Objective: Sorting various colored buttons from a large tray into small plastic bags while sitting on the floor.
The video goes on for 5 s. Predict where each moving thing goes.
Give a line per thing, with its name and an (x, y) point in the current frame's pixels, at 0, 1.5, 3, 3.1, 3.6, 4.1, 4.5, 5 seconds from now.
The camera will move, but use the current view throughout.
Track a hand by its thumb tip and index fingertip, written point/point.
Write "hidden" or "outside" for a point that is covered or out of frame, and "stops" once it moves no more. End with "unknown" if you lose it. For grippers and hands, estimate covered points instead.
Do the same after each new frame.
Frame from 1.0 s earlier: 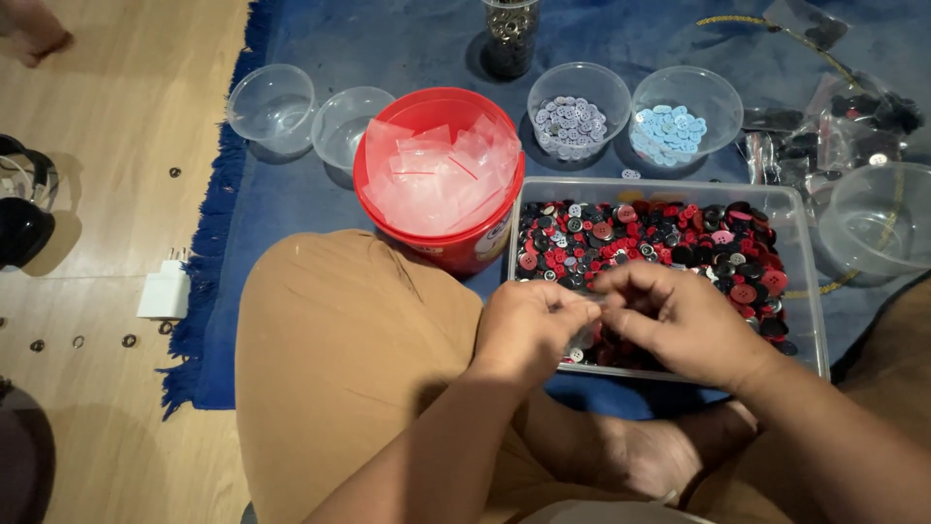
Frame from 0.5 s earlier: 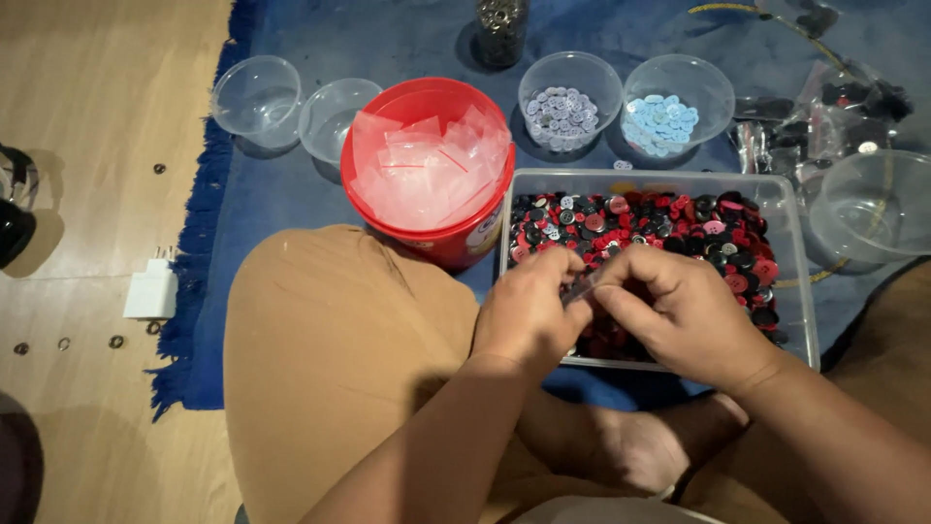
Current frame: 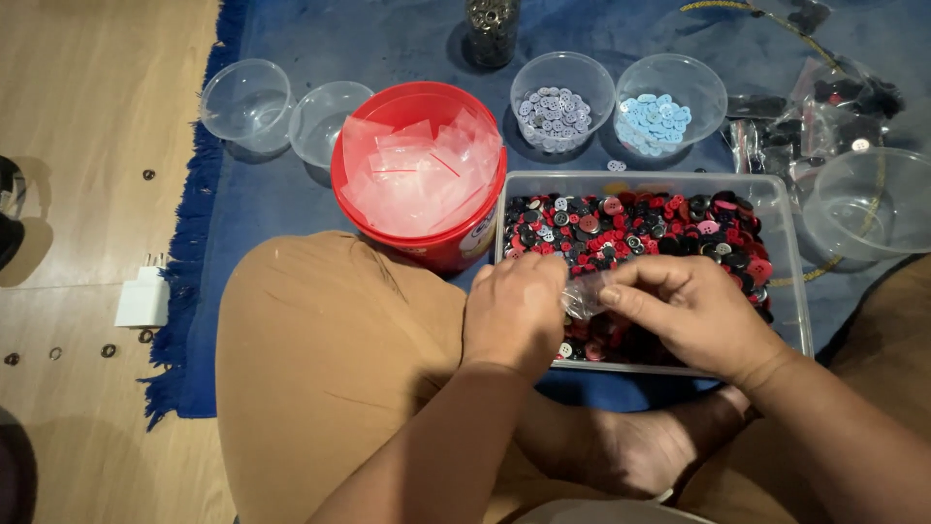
small clear plastic bag: (583, 297) (559, 278) (582, 306) (581, 306) (586, 315) (580, 316) (585, 307) (586, 307)
black button: hidden hidden hidden hidden (657, 299) (593, 309) hidden hidden
left hand: (553, 288)/(554, 288) (570, 302)/(556, 250) (582, 331)/(577, 278) (579, 327)/(577, 279) (581, 339)/(581, 290) (587, 343)/(582, 292) (585, 331)/(583, 281) (584, 333)/(579, 284)
right hand: (614, 300)/(601, 299) (613, 338)/(591, 313) (626, 299)/(598, 285) (655, 280)/(636, 278) (680, 303)/(659, 292) (617, 319)/(597, 311) (673, 254)/(654, 232) (678, 257)/(675, 262)

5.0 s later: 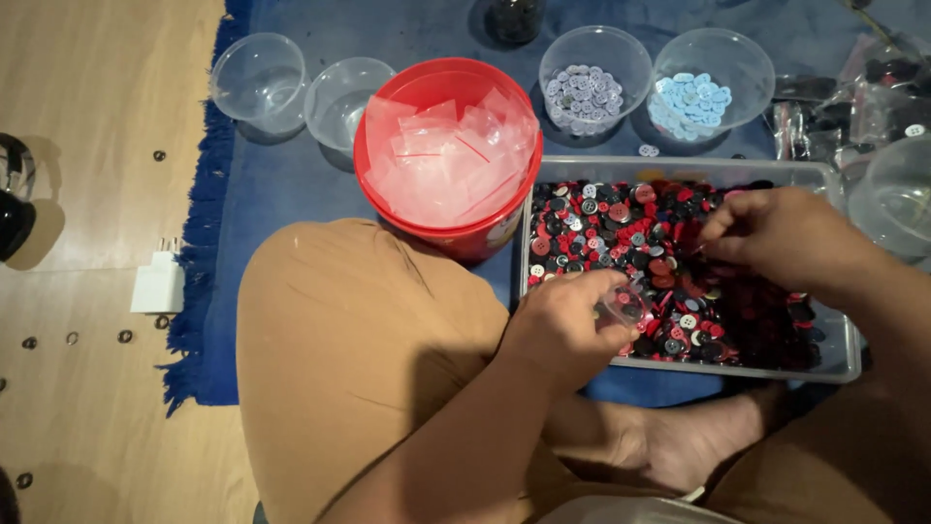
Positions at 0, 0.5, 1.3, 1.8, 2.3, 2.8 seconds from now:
right hand: (719, 251)/(714, 256) (690, 264)/(695, 253) (674, 260)/(667, 251) (675, 276)/(661, 261) (728, 302)/(736, 262) (672, 348)/(651, 287)

